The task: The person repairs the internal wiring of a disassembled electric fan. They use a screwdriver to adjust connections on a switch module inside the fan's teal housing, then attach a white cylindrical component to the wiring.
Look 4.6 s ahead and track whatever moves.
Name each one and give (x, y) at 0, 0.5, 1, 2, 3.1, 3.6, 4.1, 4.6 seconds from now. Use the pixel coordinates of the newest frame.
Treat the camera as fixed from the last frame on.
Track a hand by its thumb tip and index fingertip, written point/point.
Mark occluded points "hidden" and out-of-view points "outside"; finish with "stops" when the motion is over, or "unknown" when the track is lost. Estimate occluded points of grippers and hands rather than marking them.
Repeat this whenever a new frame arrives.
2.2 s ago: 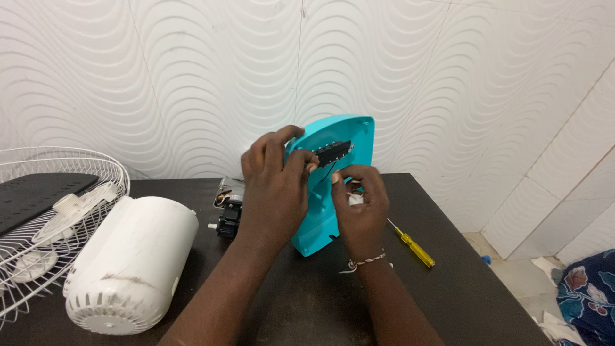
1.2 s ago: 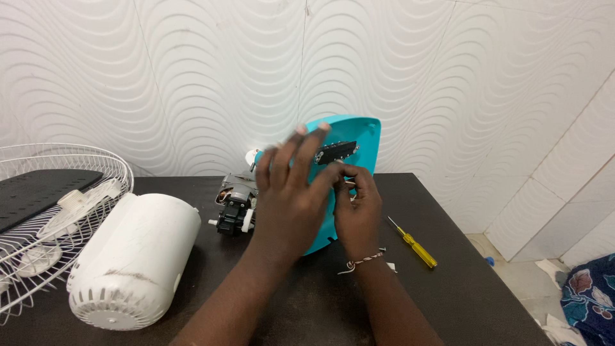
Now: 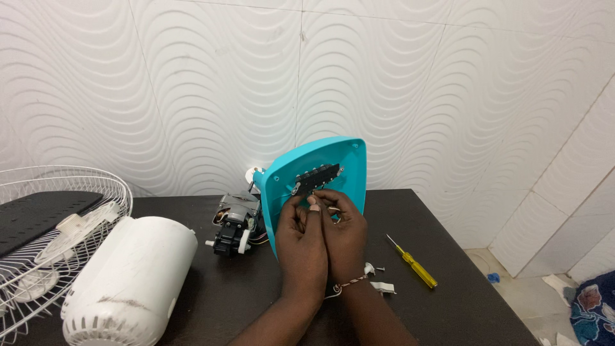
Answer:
thin fan wires: (313, 195) (313, 194) (309, 194) (312, 196) (306, 194) (303, 196) stops
left hand: (316, 204)/(319, 203) (318, 204)/(317, 200) (315, 207)/(308, 200) (306, 199)/(309, 202) (300, 202)/(301, 195) (299, 200)/(304, 197) (296, 201)/(302, 195) (295, 204)/(300, 198)
right hand: (312, 203)/(315, 194) (315, 201)/(315, 193) (313, 203)/(312, 193) (311, 209)/(312, 203) (306, 199)/(312, 193) (302, 201)/(309, 194) (303, 201)/(308, 195) (298, 201)/(304, 195)

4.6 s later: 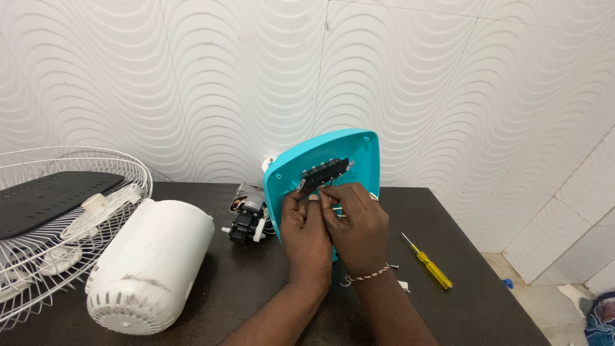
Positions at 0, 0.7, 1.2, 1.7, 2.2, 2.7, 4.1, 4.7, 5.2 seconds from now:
teal fan base housing: (322, 193) (315, 192) (309, 195) (302, 195) (301, 194) (298, 195) (306, 195) (290, 194) (277, 218)
thin fan wires: (320, 190) (313, 189) (305, 193) (300, 194) (300, 191) (297, 192) (298, 195) (277, 196) (280, 205)
left hand: (314, 198)/(319, 192) (311, 198)/(308, 189) (298, 197)/(303, 197) (292, 195)/(299, 198) (297, 195)/(297, 193) (292, 195)/(304, 198) (290, 195)/(305, 193) (269, 197)/(276, 199) (274, 204)/(278, 197)
right hand: (318, 194)/(325, 189) (315, 196)/(319, 187) (308, 199)/(310, 191) (307, 200)/(310, 193) (310, 198)/(306, 190) (303, 195)/(303, 187) (297, 199)/(307, 180) (282, 202)/(286, 191) (281, 206)/(284, 198)

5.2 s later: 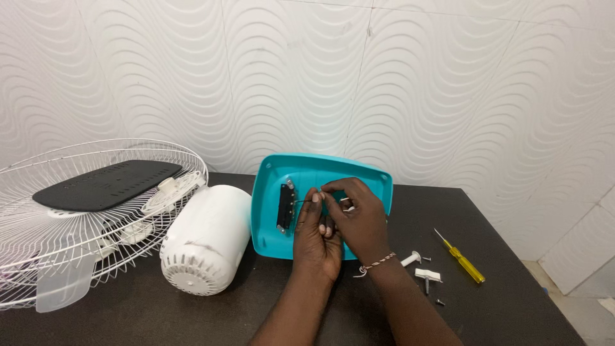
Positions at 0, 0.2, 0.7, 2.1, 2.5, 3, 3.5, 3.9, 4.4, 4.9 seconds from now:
thin fan wires: (320, 196) (323, 196) (319, 208) (308, 241) (297, 238) (306, 224) (306, 224) (309, 224) (307, 236) (297, 239)
left hand: (315, 195)/(317, 190) (320, 200)/(325, 190) (314, 222)/(312, 209) (302, 243)/(300, 242) (290, 237)/(292, 244) (292, 237)/(292, 243) (290, 237)/(287, 241) (294, 237)/(290, 235) (299, 240)/(297, 240) (290, 233)/(290, 244)
right hand: (323, 195)/(325, 189) (325, 195)/(328, 189) (320, 204)/(323, 196) (311, 241)/(308, 232) (303, 244)/(300, 239) (306, 226)/(307, 222) (302, 228)/(304, 224) (308, 226)/(309, 223) (309, 240)/(308, 234) (298, 248)/(303, 239)

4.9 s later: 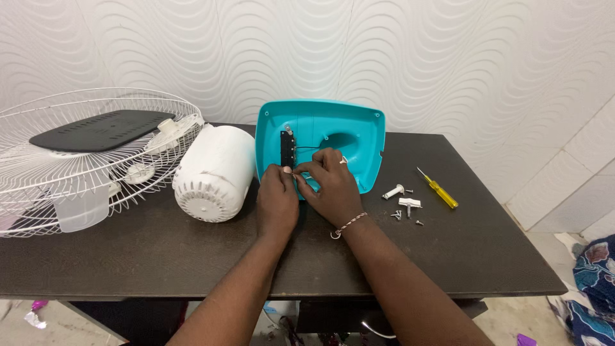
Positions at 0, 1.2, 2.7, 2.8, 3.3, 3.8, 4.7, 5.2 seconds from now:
thin fan wires: (294, 172) (294, 168) (302, 159) stops
left hand: (287, 167)/(287, 178) (280, 168)/(280, 168) (289, 169)/(282, 164) (288, 170)/(282, 166) (288, 170)/(281, 165) (290, 169)/(281, 164) (300, 163)/(284, 167) (300, 167)/(282, 166)
right hand: (295, 178)/(299, 170) (296, 172)/(299, 165) (298, 162)/(302, 157) stops

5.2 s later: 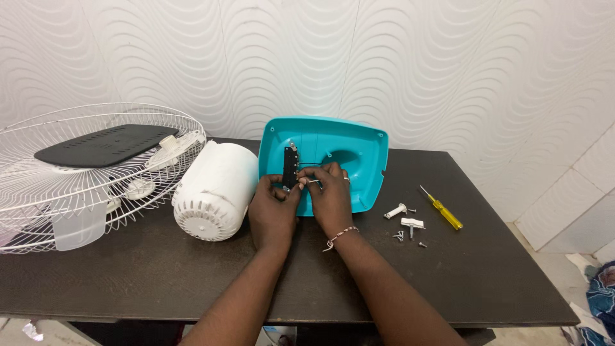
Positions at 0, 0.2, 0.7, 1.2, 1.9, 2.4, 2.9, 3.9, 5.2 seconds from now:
left hand: (301, 186)/(282, 184) (300, 185)/(284, 184) (298, 185)/(284, 183) (297, 181)/(284, 183) (299, 178)/(285, 184) (300, 182)/(282, 183) (303, 183)/(282, 182) (300, 185)/(277, 181) (308, 184)/(303, 186)
right hand: (303, 180)/(302, 174) (301, 180)/(302, 175) (302, 179)/(303, 175) (301, 179)/(302, 175) (300, 180)/(302, 176) (300, 180)/(302, 177) (301, 180)/(303, 175) (317, 177)/(320, 176) (312, 179)/(316, 184)

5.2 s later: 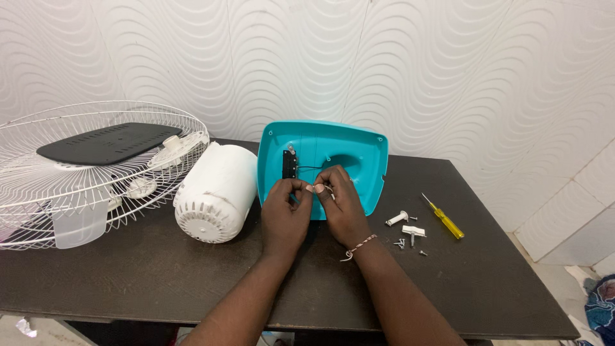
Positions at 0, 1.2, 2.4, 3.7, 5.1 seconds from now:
left hand: (310, 188)/(305, 190) (315, 191)/(311, 186) (309, 188)/(304, 188) (297, 181)/(299, 194) (308, 183)/(306, 191)

